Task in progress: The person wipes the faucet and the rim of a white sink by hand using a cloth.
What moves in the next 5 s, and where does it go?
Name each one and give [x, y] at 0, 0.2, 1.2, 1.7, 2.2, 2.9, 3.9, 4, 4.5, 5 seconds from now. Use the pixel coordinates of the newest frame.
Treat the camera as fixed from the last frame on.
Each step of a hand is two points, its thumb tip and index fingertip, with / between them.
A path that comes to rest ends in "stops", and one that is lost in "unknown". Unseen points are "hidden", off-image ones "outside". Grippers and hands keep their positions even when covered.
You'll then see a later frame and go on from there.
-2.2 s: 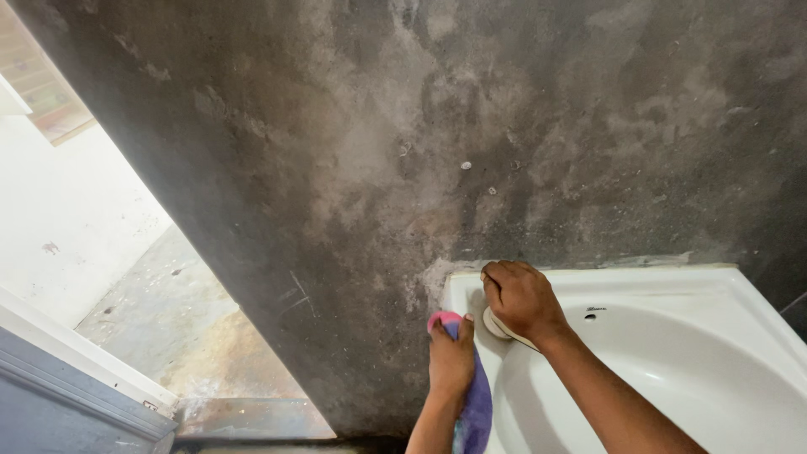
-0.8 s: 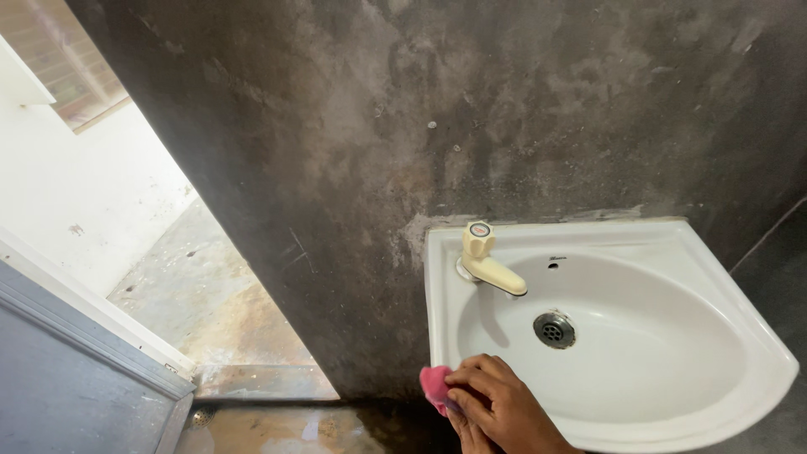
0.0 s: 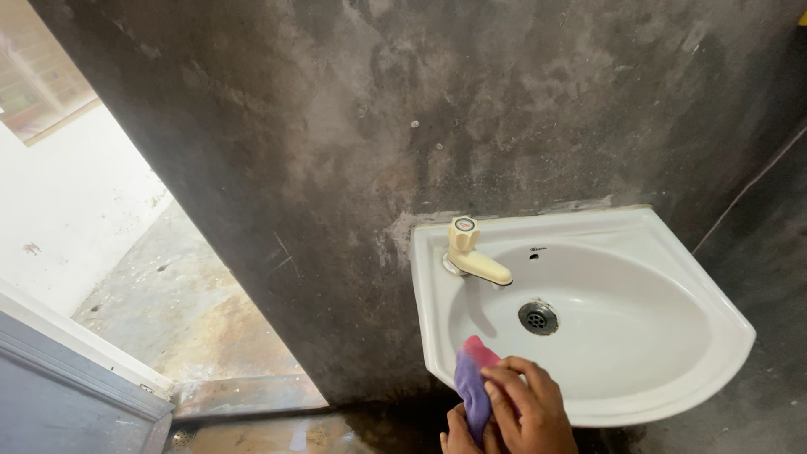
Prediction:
pink, purple and turquoise cloth: [473, 385] [461, 380] [488, 403] [593, 432] [652, 414] [655, 417] [726, 345] [726, 334] [718, 312] [744, 352]
left hand: [496, 420]/[471, 405] [477, 418]/[466, 402] [464, 296]/[458, 285] [457, 300]/[453, 291] [459, 308]/[453, 297] [461, 311]/[455, 301] [564, 371]/[564, 361] [560, 371]/[559, 362] [557, 371]/[555, 360] [585, 373]/[584, 359]
right hand: [490, 388]/[488, 371] [465, 403]/[467, 366] [481, 416]/[486, 374] [572, 444]/[584, 398] outside/[636, 389] [658, 403]/[702, 428] [710, 324]/[786, 346] [712, 312]/[785, 329] [705, 299]/[735, 301] [733, 344]/[726, 349]

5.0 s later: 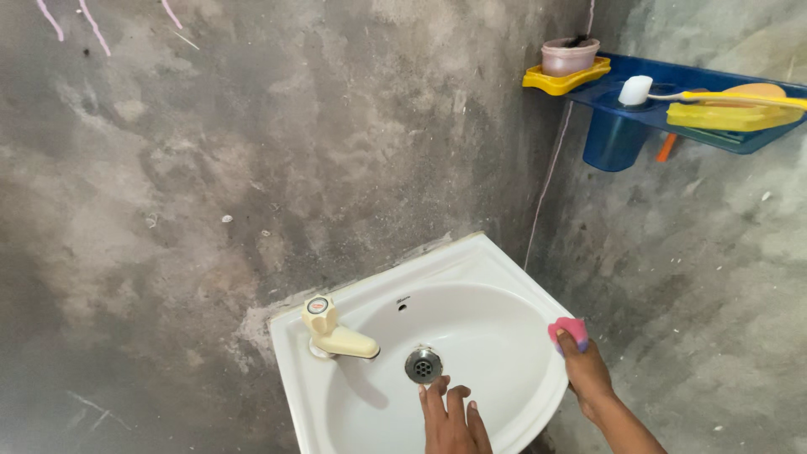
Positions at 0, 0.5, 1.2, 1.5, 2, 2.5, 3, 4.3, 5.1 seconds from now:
pink, purple and turquoise cloth: [570, 333] [563, 316] [495, 262] [483, 256] [485, 248] [507, 234] [444, 274] [417, 283] [465, 260]
left hand: [468, 406]/[464, 392] [467, 415]/[465, 398] [365, 280]/[356, 278] [360, 282]/[355, 284] [358, 286]/[352, 289] [352, 283]/[346, 282] [351, 286]/[347, 280] [341, 276]/[336, 275] [339, 289]/[337, 279]
right hand: [561, 330]/[560, 334] [553, 314]/[556, 339] [488, 264]/[504, 265] [475, 258]/[484, 265] [480, 239]/[484, 262] [509, 223]/[507, 243] [444, 280]/[445, 271] [364, 313]/[351, 296] [468, 268]/[458, 256]

